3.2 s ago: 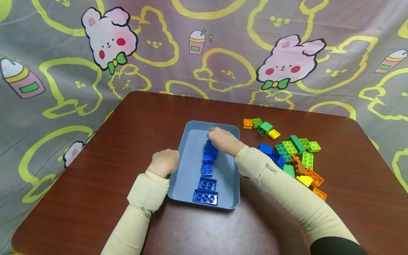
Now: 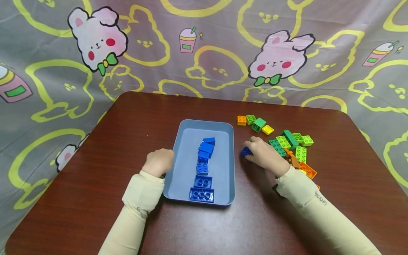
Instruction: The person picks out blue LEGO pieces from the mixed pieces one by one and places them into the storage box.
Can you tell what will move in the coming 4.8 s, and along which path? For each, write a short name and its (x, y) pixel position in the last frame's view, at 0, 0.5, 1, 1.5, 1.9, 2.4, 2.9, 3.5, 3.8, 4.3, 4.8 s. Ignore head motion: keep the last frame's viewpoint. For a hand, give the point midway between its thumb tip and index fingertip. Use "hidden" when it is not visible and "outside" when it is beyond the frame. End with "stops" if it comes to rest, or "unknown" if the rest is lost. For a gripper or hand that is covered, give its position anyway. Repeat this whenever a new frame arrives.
flat blue 2x3 brick: (247, 152) (246, 152) (246, 152) (245, 152) (246, 151) (248, 147) (237, 152) (223, 165) (220, 172) (218, 178) (218, 183)
right hand: (244, 152) (244, 152) (243, 153) (242, 153) (243, 151) (245, 147) (235, 155) (220, 170) (216, 177) (214, 182) (215, 187)

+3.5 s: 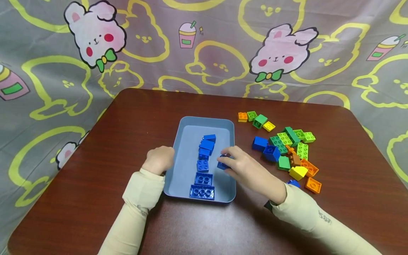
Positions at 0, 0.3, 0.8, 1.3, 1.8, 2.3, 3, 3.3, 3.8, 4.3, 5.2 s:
flat blue 2x3 brick: (224, 163) (220, 170) (219, 176) (218, 181) (218, 183) (217, 185) (217, 186) (217, 187) (220, 187) (223, 187) (223, 187)
right hand: (221, 168) (216, 175) (214, 180) (215, 185) (216, 186) (217, 188) (215, 189) (216, 189) (216, 187) (224, 179) (251, 165)

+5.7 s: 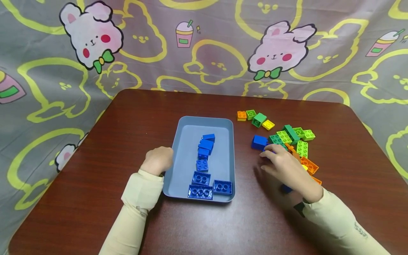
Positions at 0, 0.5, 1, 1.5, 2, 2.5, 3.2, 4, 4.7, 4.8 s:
tall blue brick: (271, 151) (271, 151) (271, 151) (270, 152) (270, 152) (269, 151) (262, 149) (243, 150) (228, 157) (227, 158)
right hand: (262, 162) (268, 155) (269, 154) (270, 153) (272, 153) (271, 152) (262, 151) (241, 152) (227, 160) (225, 162)

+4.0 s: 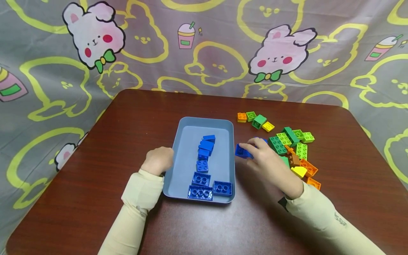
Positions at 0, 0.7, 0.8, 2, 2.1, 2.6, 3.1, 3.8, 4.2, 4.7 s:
tall blue brick: (244, 151) (229, 158) (228, 159) (221, 174) stops
right hand: (242, 153) (227, 161) (226, 163) (218, 173) (218, 174) (218, 174) (218, 174) (232, 173) (244, 177) (260, 181)

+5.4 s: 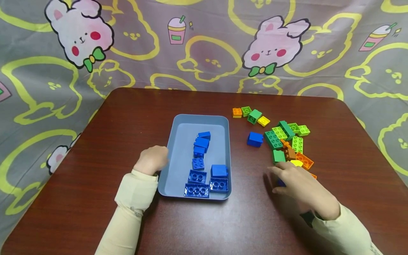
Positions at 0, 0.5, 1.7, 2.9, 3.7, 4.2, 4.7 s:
blue square brick: (282, 183) (282, 183) (283, 182) (280, 181) (274, 177) (266, 170) (257, 167)
right hand: (271, 182) (276, 186) (281, 187) (283, 181) (275, 177) (259, 180) (256, 171)

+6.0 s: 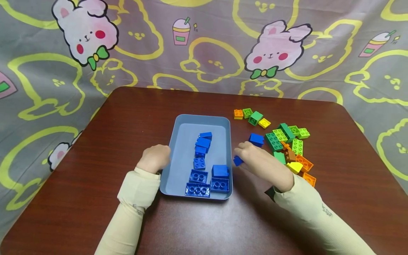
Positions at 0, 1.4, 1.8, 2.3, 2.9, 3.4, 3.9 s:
blue square brick: (238, 161) (219, 159) stops
right hand: (236, 163) (217, 160) (215, 159) (215, 159) (217, 160) (218, 157) (222, 154)

